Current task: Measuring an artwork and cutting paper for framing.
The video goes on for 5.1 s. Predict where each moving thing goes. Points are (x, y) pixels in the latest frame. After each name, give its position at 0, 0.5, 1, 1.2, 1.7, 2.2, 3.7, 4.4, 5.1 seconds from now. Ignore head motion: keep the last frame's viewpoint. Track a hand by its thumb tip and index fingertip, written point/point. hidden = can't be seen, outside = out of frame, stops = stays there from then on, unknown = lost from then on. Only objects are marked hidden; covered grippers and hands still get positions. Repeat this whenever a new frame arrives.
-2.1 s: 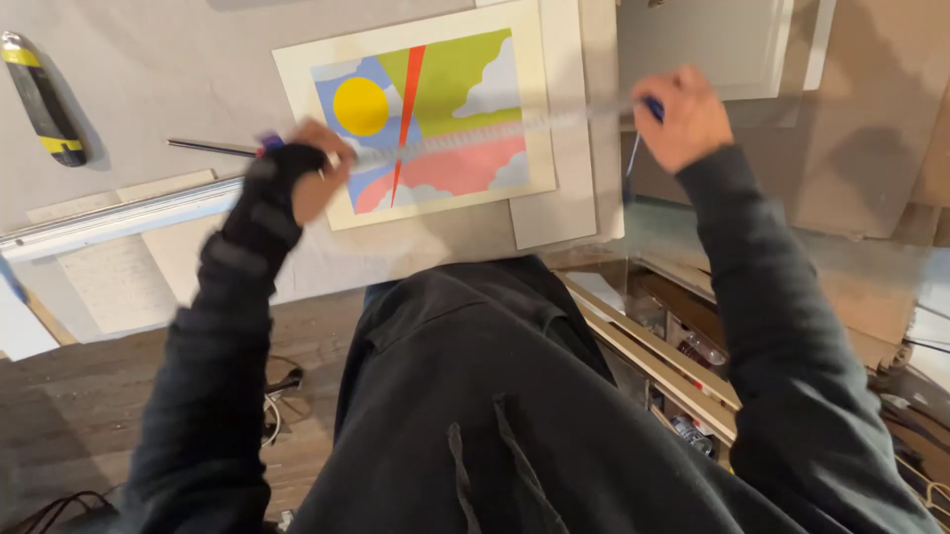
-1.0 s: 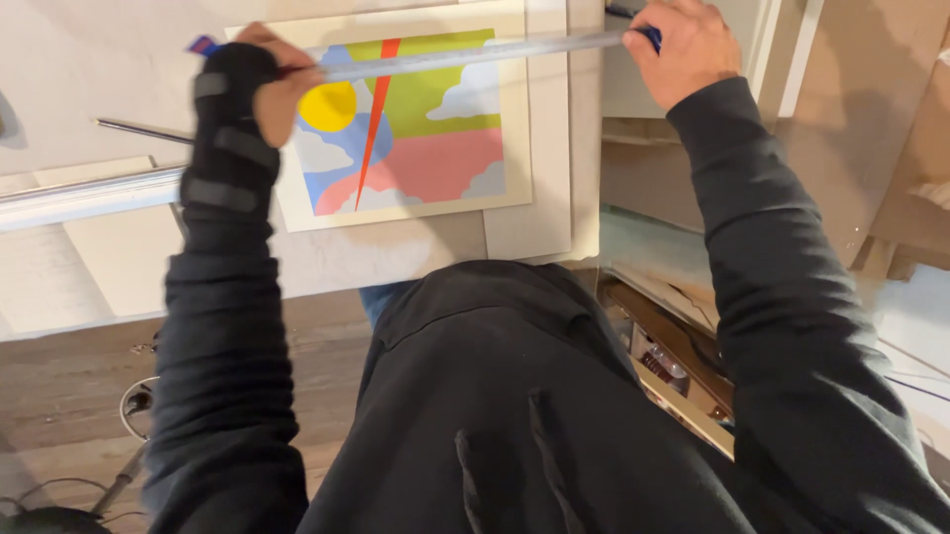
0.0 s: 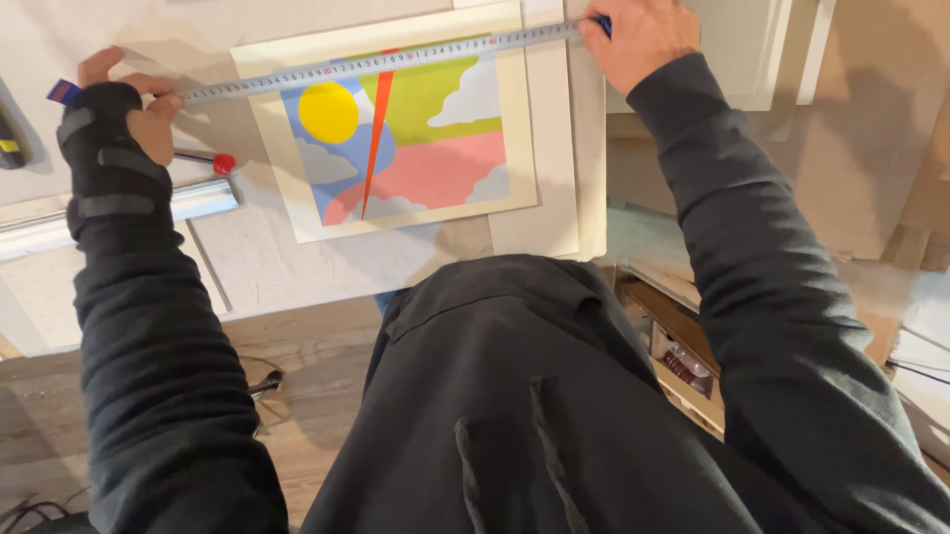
blue tape measure: (601, 25) (603, 35) (598, 29) (597, 28) (597, 27) (592, 28) (596, 29) (601, 39) (567, 63)
left hand: (167, 104)/(161, 97) (163, 97)/(161, 97) (159, 109)/(158, 99) (159, 107)/(156, 98) (158, 104)/(155, 100) (73, 110)/(70, 106) unknown
right hand: (589, 25)/(593, 13) (591, 34)/(595, 32) (585, 32)/(590, 30) (583, 29)/(589, 26) (583, 31)/(585, 25) (578, 30)/(582, 26) (583, 30)/(586, 26) (588, 42)/(595, 43) (587, 71)/(586, 66)

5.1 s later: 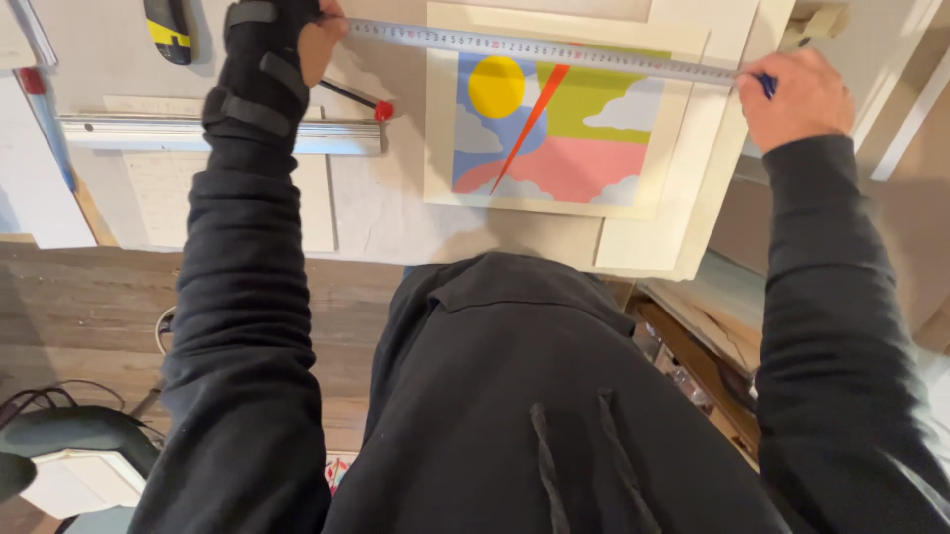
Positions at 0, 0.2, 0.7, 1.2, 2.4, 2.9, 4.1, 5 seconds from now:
blue tape measure: (766, 85) (754, 85) (759, 79) (767, 68) (765, 64) (761, 58) (734, 219) (734, 223)
left hand: (339, 17)/(336, 20) (334, 46)/(333, 38) (337, 33)/(336, 32) (344, 43)/(338, 35) (344, 40)/(339, 33) (338, 44)/(334, 38) (362, 192)/(355, 187) (364, 188)/(359, 183)
right hand: (757, 90)/(755, 85) (743, 88)/(745, 84) (750, 85)/(749, 79) (754, 73)/(754, 71) (755, 76)/(752, 70) (750, 70)/(749, 64) (726, 210)/(726, 204) (722, 209)/(725, 201)

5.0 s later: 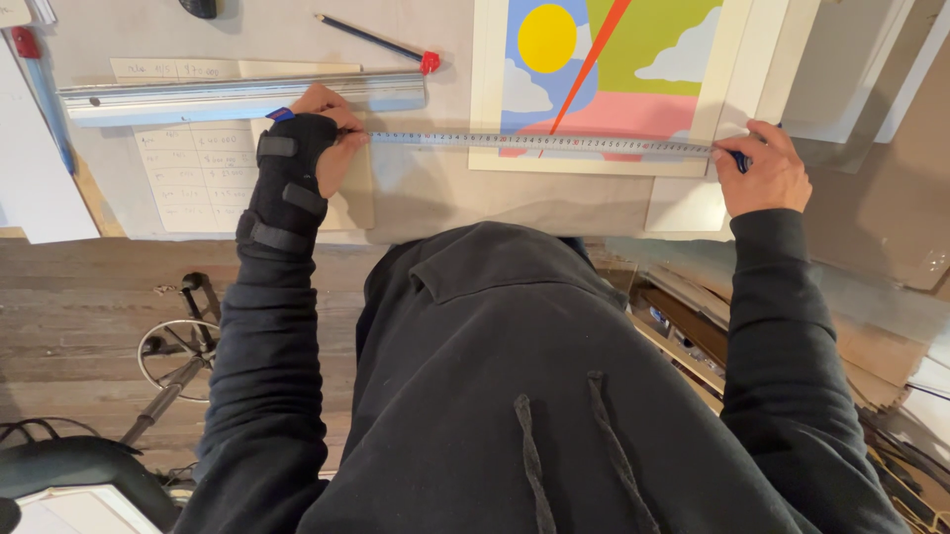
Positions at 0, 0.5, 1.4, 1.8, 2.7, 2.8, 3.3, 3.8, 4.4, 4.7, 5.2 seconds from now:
blue tape measure: (739, 160) (740, 160) (740, 157) (759, 128) (728, 131) (727, 131) (723, 131) (724, 131) (724, 125) (731, 126) (734, 123)
left hand: (363, 138)/(357, 132) (364, 131)/(361, 125) (358, 129)/(356, 123) (349, 136)/(344, 128) (267, 131)/(264, 125) (262, 128)/(260, 122) (267, 124)/(263, 119) (264, 121)/(259, 118) (260, 122)/(257, 116) (263, 102)/(258, 100) (261, 103)/(256, 94)
right hand: (720, 156)/(723, 147) (723, 157)/(727, 147) (722, 153)/(727, 145) (733, 120)/(738, 111) (715, 128)/(715, 125) (715, 127)/(714, 125) (712, 128)/(713, 127) (715, 128)/(715, 128) (712, 123)/(712, 121) stops

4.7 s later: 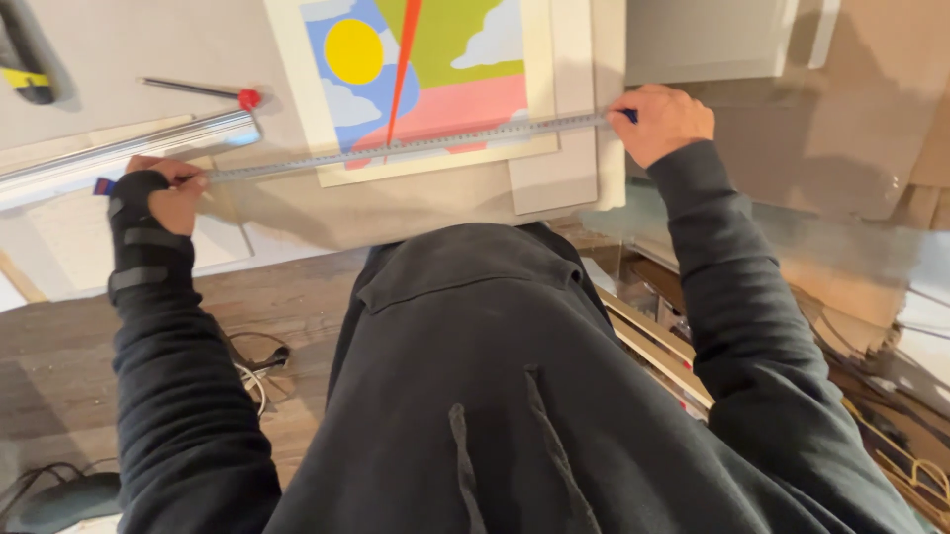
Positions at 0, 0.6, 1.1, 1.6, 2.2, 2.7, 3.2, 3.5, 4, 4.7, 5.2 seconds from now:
blue tape measure: (629, 116) (630, 112) (636, 119) (666, 194) (579, 293) (542, 278) (533, 280) (530, 276) (522, 274) (519, 274) (516, 292)
left hand: (201, 180)/(198, 178) (199, 180)/(195, 174) (204, 179)/(201, 173) (212, 135)/(208, 127) outside outside outside outside outside outside outside
right hand: (612, 115)/(616, 113) (612, 115)/(618, 112) (617, 120)/(624, 117) (646, 196)/(651, 193) (565, 300)/(565, 304) (528, 295)/(525, 300) (522, 305)/(521, 310) (521, 306)/(519, 312) (512, 303)/(511, 308) (511, 300)/(508, 305) (496, 298)/(489, 299)

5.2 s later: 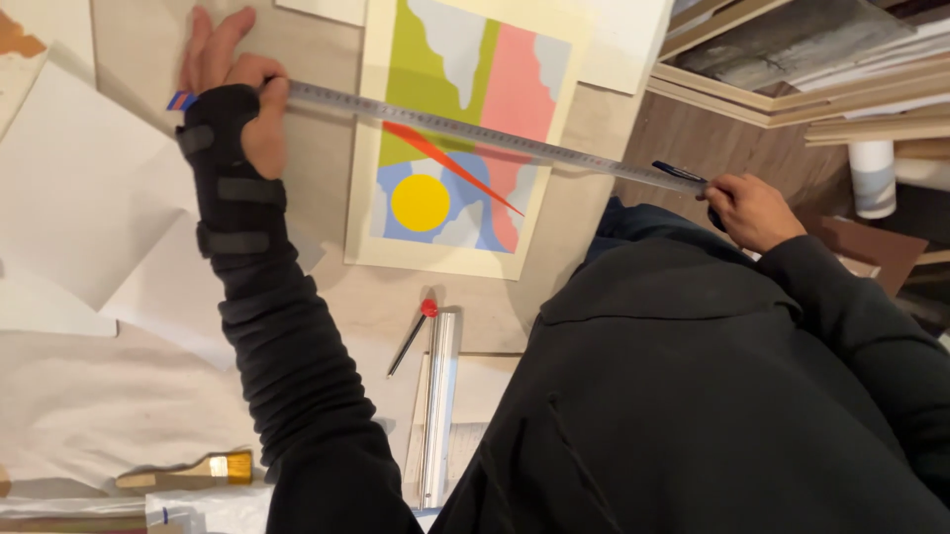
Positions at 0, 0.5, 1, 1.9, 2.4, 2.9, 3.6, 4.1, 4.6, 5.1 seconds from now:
blue tape measure: (717, 203) (726, 192) (729, 192) (738, 194) (737, 196) (737, 196) (737, 198) (715, 171) (587, 100) (260, 348)
left hand: (279, 89)/(279, 92) (273, 79)/(278, 83) (260, 73)/(269, 76) (298, 92)/(299, 83) (297, 90)/(298, 92) (295, 91)/(295, 93) (298, 90)/(296, 92) (243, 168)/(239, 163) (318, 280)/(317, 275) (279, 330)/(270, 309)
right hand: (711, 192)/(708, 196) (701, 185)/(702, 185) (698, 185)/(697, 186) (705, 187)/(704, 185) (704, 186)/(704, 185) (705, 188)/(705, 186) (706, 190)/(704, 188) (718, 165)/(732, 144) (634, 91)/(618, 33) (310, 354)/(222, 327)

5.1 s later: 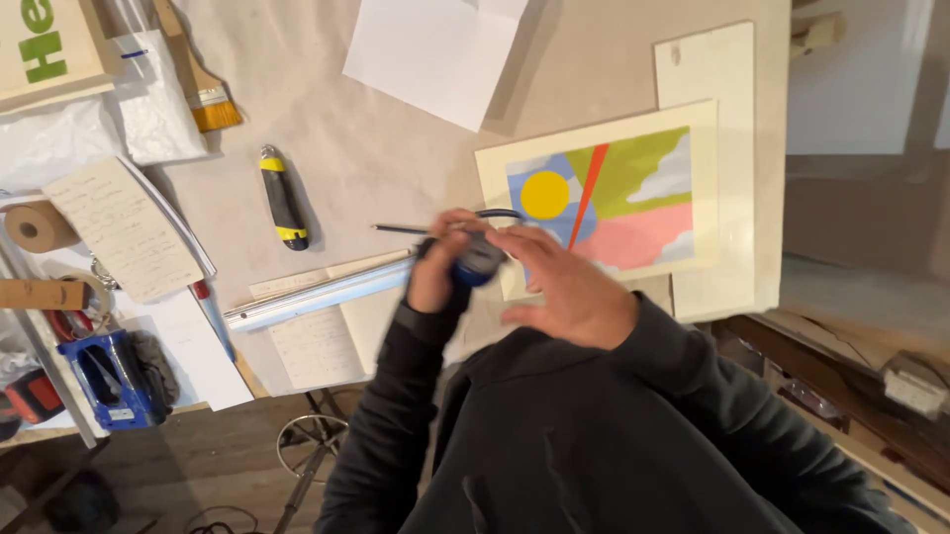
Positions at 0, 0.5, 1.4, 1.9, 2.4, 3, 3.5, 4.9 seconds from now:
blue tape measure: (475, 260) (206, 22) (324, 9) stops
creased white paper sheet: (436, 44) (436, 44) (647, 163) (659, 171) (668, 176) (667, 168) (679, 169) (729, 189)
left hand: (457, 237)/(468, 217) (242, 46)/(196, 2) (494, 296)/(473, 298) (559, 314)/(542, 319) (661, 226)/(678, 155) (645, 225)/(663, 156) (643, 154)/(688, 69) (661, 150)/(742, 74)
right hand: (505, 317)/(492, 228) (483, 120)/(477, 84) (698, 212)/(711, 199) (698, 216)/(711, 212) (702, 224)/(716, 217) (673, 205)/(700, 154) (668, 210)/(708, 152) (697, 269)/(734, 244)

